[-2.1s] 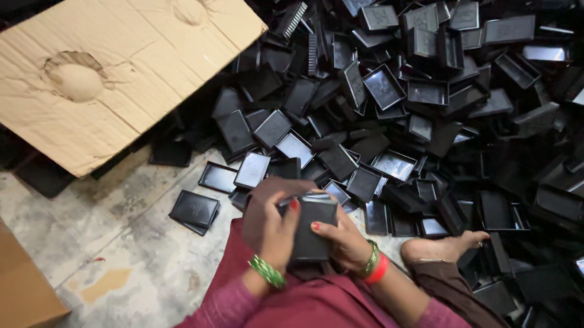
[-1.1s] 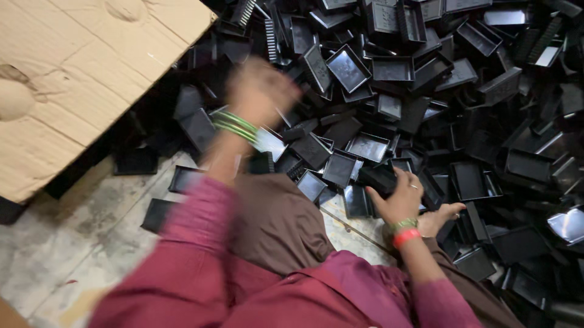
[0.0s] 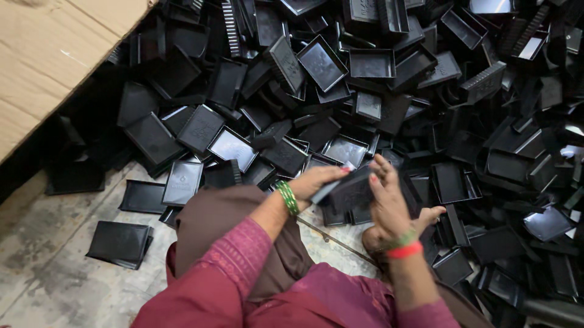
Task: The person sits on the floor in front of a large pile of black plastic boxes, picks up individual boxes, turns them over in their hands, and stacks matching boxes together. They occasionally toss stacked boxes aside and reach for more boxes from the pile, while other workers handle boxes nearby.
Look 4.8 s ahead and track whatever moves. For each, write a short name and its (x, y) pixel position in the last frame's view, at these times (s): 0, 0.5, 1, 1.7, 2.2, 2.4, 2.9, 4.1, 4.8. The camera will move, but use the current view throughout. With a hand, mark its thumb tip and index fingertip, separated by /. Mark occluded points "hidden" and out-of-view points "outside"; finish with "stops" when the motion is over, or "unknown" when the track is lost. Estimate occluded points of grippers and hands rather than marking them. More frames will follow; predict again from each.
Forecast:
black ribbed box half: (354, 190) (340, 191) (340, 182) (344, 190) (341, 249) (330, 249) stops
glossy black box half: (328, 189) (334, 185) (337, 179) (341, 189) (341, 249) (330, 249) stops
black ribbed box half: (285, 157) (285, 157) (285, 157) (285, 157) (293, 153) (295, 152) (298, 153) (343, 165) (346, 168)
black plastic box half: (317, 166) (317, 166) (317, 166) (317, 166) (317, 166) (317, 166) (313, 178) (350, 163) (356, 168)
left hand: (341, 172)/(348, 173) (342, 162)/(349, 173) (345, 162)/(345, 155) (351, 167)/(335, 175) (318, 166)/(314, 155) (299, 142)/(298, 130) (295, 151)/(298, 137) (333, 146)/(363, 158) (338, 147)/(357, 153)
right hand: (374, 180)/(374, 164) (360, 181)/(347, 176) (358, 158)/(352, 147) (360, 177)/(351, 172) (343, 240)/(349, 236) (331, 231)/(337, 226) (319, 174)/(330, 162) (364, 164)/(361, 154) (363, 158)/(374, 138)

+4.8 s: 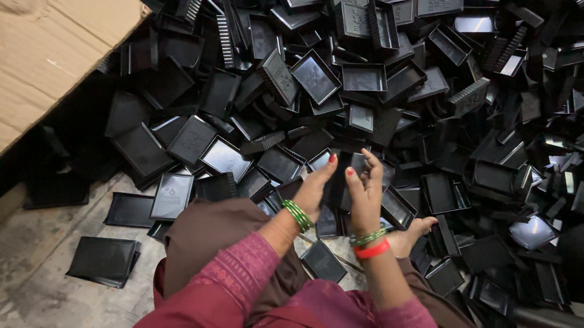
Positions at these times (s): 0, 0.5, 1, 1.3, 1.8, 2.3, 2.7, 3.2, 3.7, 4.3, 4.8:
black ribbed box half: (339, 180) (340, 178) (351, 206) (332, 255) (330, 263) stops
black plastic box half: (349, 180) (343, 178) (351, 206) (332, 255) (330, 263) stops
glossy black ribbed box half: (321, 161) (321, 161) (321, 161) (321, 161) (321, 161) (319, 162) (300, 155) (329, 169) (326, 175) (330, 174) (336, 164)
black plastic box half: hidden hidden (350, 151) (350, 151) (350, 151) (350, 151) (336, 178) (344, 165) (336, 172) (339, 173) (338, 166)
left hand: (330, 159)/(349, 164) (328, 164)/(346, 166) (357, 204)/(346, 201) (323, 205)/(309, 198) (299, 164)/(300, 159) (325, 144)/(329, 149) (300, 127)/(316, 138) (332, 152)/(345, 161) (323, 147)/(339, 158) (318, 151)/(335, 163) (344, 170)/(338, 167)
right hand: (356, 170)/(366, 150) (337, 173)/(354, 152) (372, 181)/(367, 189) (345, 226)/(345, 226) (343, 186)/(363, 168) (339, 172)/(341, 169) (343, 190)/(349, 179) (340, 162)/(356, 147) (330, 170)/(342, 147) (333, 173)/(337, 152) (350, 170)/(347, 155)

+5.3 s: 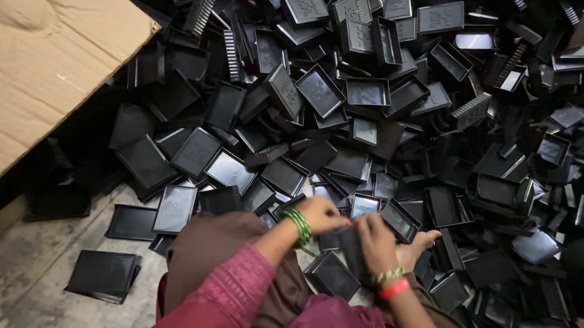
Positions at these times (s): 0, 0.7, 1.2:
glossy black ribbed box half: (356, 251) (344, 280) (344, 280)
black plastic box half: (356, 251) (344, 280) (344, 280)
left hand: (349, 216)/(334, 214) (306, 151)/(305, 151) (299, 135)/(315, 147)
right hand: (359, 222)/(361, 224) (314, 113)/(333, 89) (309, 181)/(319, 162)

